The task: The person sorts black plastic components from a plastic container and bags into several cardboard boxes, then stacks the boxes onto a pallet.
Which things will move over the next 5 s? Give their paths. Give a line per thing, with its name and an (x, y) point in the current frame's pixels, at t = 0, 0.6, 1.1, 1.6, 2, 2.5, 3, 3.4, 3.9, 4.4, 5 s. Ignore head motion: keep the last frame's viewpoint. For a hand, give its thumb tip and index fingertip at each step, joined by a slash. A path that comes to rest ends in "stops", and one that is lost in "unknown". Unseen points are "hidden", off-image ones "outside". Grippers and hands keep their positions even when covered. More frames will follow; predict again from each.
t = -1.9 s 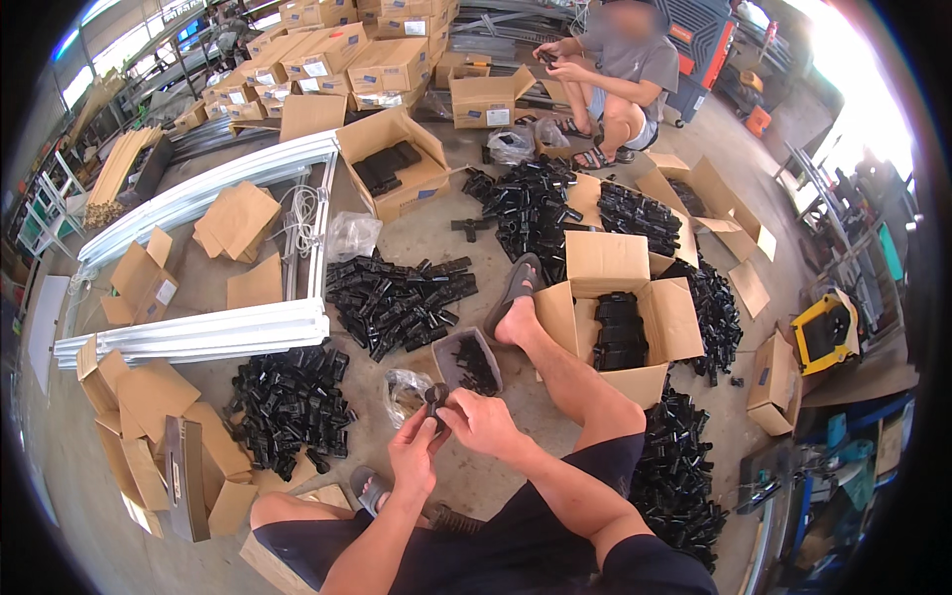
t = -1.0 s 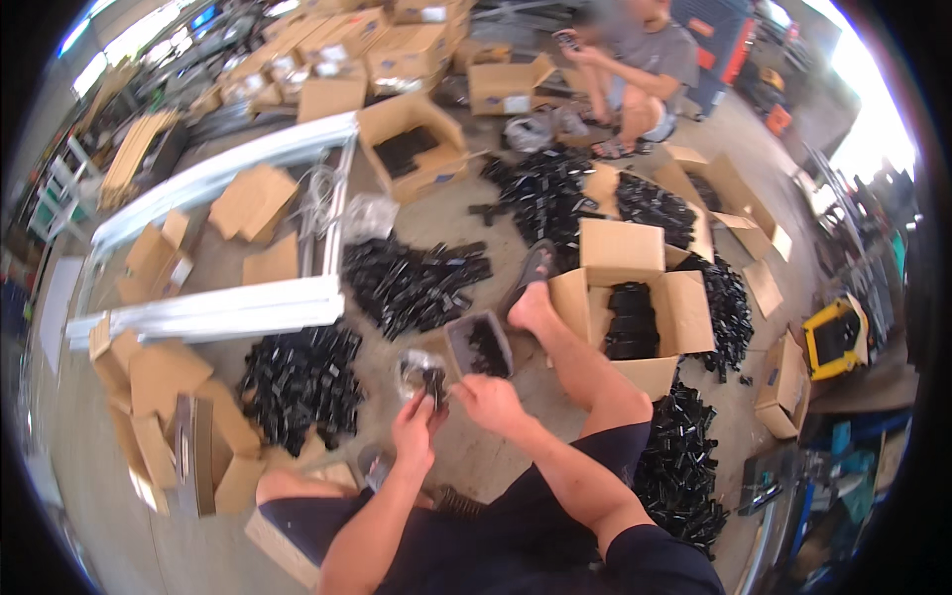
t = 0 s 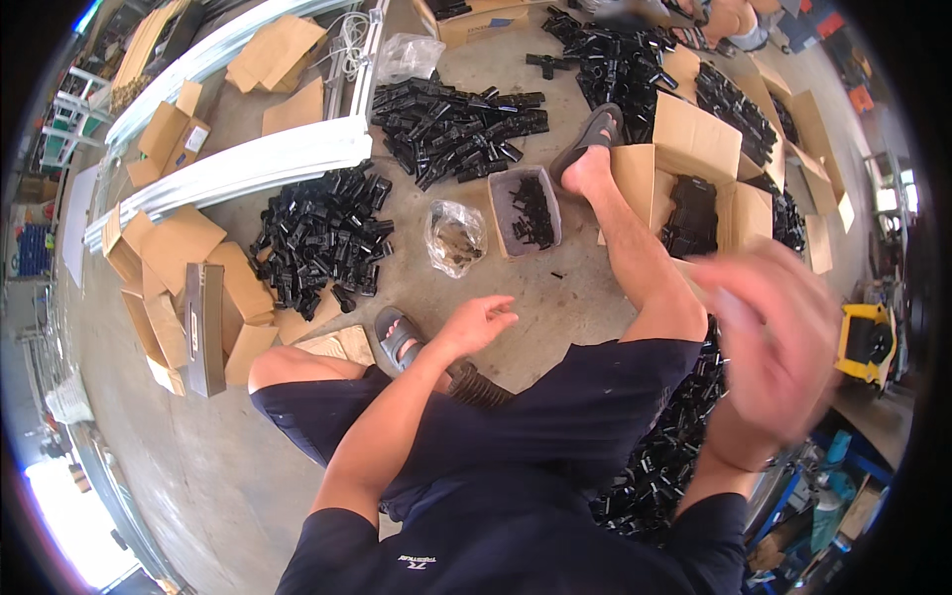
black half-shell pipe clamp: hidden hidden hidden hidden outside (709, 17) (702, 29) (590, 146) (495, 203) (469, 218) (476, 217)
left hand: (514, 319)/(510, 300) (520, 332)/(519, 295) (528, 252)/(523, 228) (537, 277)/(538, 243) (556, 263)/(556, 233) (549, 266)/(548, 238) (553, 252)/(554, 220) (542, 195)/(543, 168) (470, 193)/(479, 185) (477, 229)/(479, 210) (474, 224)/(475, 205)
right hand: (722, 290)/(717, 264) (768, 337)/(762, 303) (675, 34)/(682, 10) outside outside/(707, 11) (725, 11)/(714, 20) (714, 39)/(703, 36) (594, 168)/(591, 153) (520, 203)/(516, 187) (503, 196)/(489, 179) (526, 187)/(513, 189)

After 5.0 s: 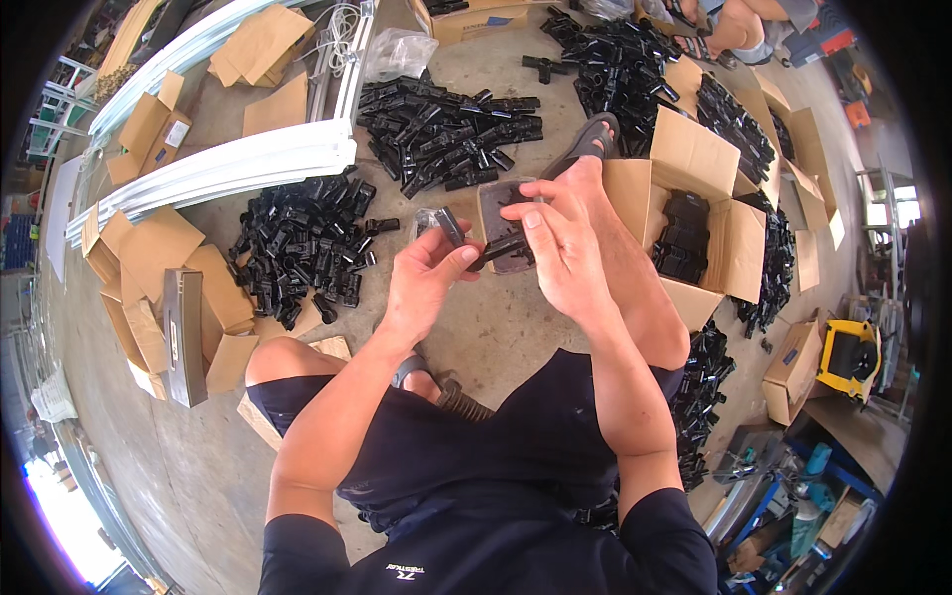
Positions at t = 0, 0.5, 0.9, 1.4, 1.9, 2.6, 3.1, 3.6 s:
black half-shell pipe clamp: (473, 247) (473, 249) (475, 254) (393, 201) (290, 190) (360, 177) (421, 171) (459, 182)
left hand: (469, 249)/(470, 226) (472, 251)/(471, 226) (478, 252)/(479, 232) (390, 201)/(394, 192) (266, 203)/(276, 196) (348, 180)/(352, 170) (416, 165)/(416, 161) (445, 177)/(447, 179)
right hand: (529, 216)/(513, 216) (563, 204)/(549, 214) (512, 251)/(515, 249) (558, 216)/(556, 209) (600, 262)/(620, 267) (584, 258)/(594, 245) (571, 253)/(578, 243) (577, 265)/(582, 255)

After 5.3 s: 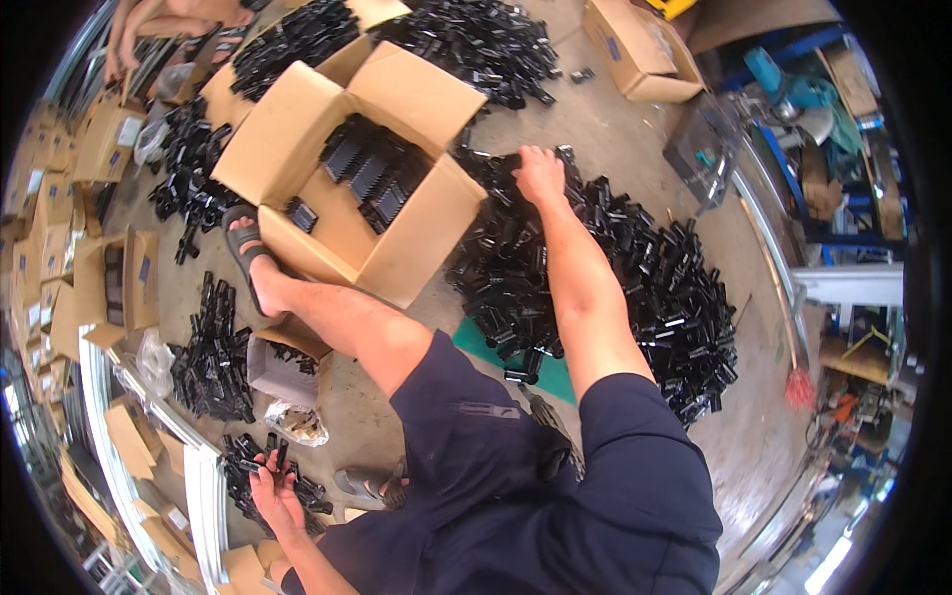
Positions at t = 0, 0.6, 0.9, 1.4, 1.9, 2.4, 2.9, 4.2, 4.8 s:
black half-shell pipe clamp: (269, 460) (247, 448) (246, 455) (246, 484) (247, 486) (257, 467) (250, 453) stops
black angled pipe joint: hidden (348, 146) (192, 330) (233, 427) (240, 429) (245, 461) (250, 455) (240, 444) (252, 457)
left hand: (258, 470)/(259, 456) (237, 462)/(235, 441) (233, 466)/(236, 444) (243, 493)/(246, 483) (249, 490)/(248, 488) (260, 460)/(250, 450) (254, 458)/(248, 443) (247, 460)/(255, 441) (246, 463)/(247, 446)
right hand: (518, 169)/(523, 153) (381, 138)/(369, 122) (209, 321)/(191, 302) (239, 423)/(227, 405) (241, 425)/(227, 407) (244, 464)/(218, 425) (250, 453)/(234, 427) (252, 437)/(246, 425) (264, 453)/(253, 444)

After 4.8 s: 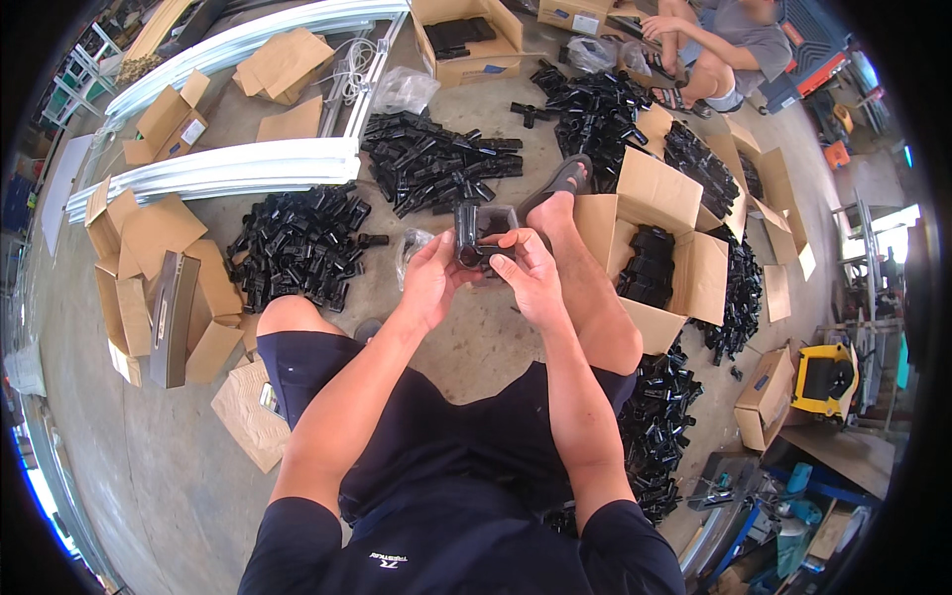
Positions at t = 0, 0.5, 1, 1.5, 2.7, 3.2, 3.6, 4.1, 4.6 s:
black half-shell pipe clamp: (466, 247) (471, 229) (496, 230) (568, 264) hidden hidden hidden (558, 227) (561, 91)
black angled pipe joint: (478, 245) (482, 235) (526, 246) (591, 294) (688, 437) hidden hidden hidden hidden
left hand: (448, 234)/(467, 233) (458, 231)/(462, 220) (494, 247)/(487, 211) (561, 288)/(565, 247) (341, 281)/(364, 259) (311, 292)/(317, 266) (325, 339)/(321, 322) (325, 274)/(317, 274) (339, 245)/(336, 241)
right hand: (493, 260)/(501, 247) (490, 257)/(492, 233) (522, 276)/(534, 245) (577, 323)/(596, 298) (689, 429)/(695, 425) (677, 428)/(681, 418) (618, 369)/(609, 360) (581, 222)/(580, 219) (566, 88)/(563, 87)

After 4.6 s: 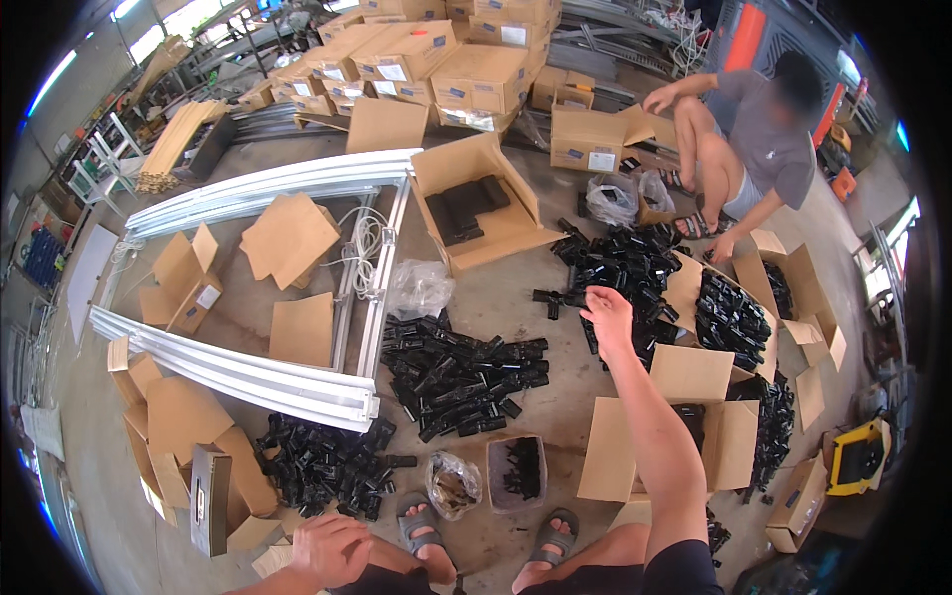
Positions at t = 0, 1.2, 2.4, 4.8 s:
black half-shell pipe clamp: (583, 297) (467, 200) (566, 383) hidden
left hand: (371, 546)/(367, 540) (554, 524)/(541, 494) (523, 484)/(501, 444) (496, 505)/(474, 464)
right hand: (588, 293)/(586, 290) (467, 179)/(463, 168) (571, 383)/(569, 382) unknown

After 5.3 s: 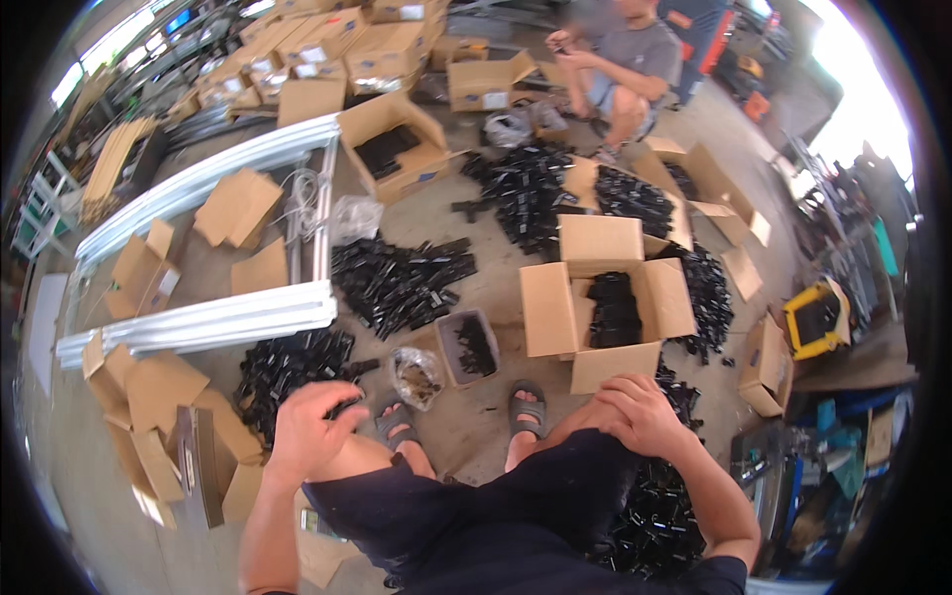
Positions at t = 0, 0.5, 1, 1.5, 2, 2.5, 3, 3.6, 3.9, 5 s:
flat cardboard sheet: (238, 207) (238, 207) (238, 207) (238, 207) (238, 207) (238, 207) (238, 207) (238, 207) (238, 207) (202, 192)
left hand: (368, 410)/(360, 391) (346, 435)/(352, 427) (358, 454)/(361, 453) (432, 497)/(398, 479) (301, 557)/(323, 568) (230, 498)/(254, 510) (94, 317)/(106, 325) (119, 197)/(123, 207) (145, 194)/(147, 205) (168, 221)/(171, 227)
right hand: (616, 415)/(614, 391) (595, 409)/(581, 385) (583, 393)/(571, 382) (570, 452)/(576, 400) (470, 179)/(486, 191) (349, 232)/(358, 240) (222, 165)/(236, 172) (256, 145)/(265, 155) (227, 171)/(240, 177) (255, 188)/(269, 183)

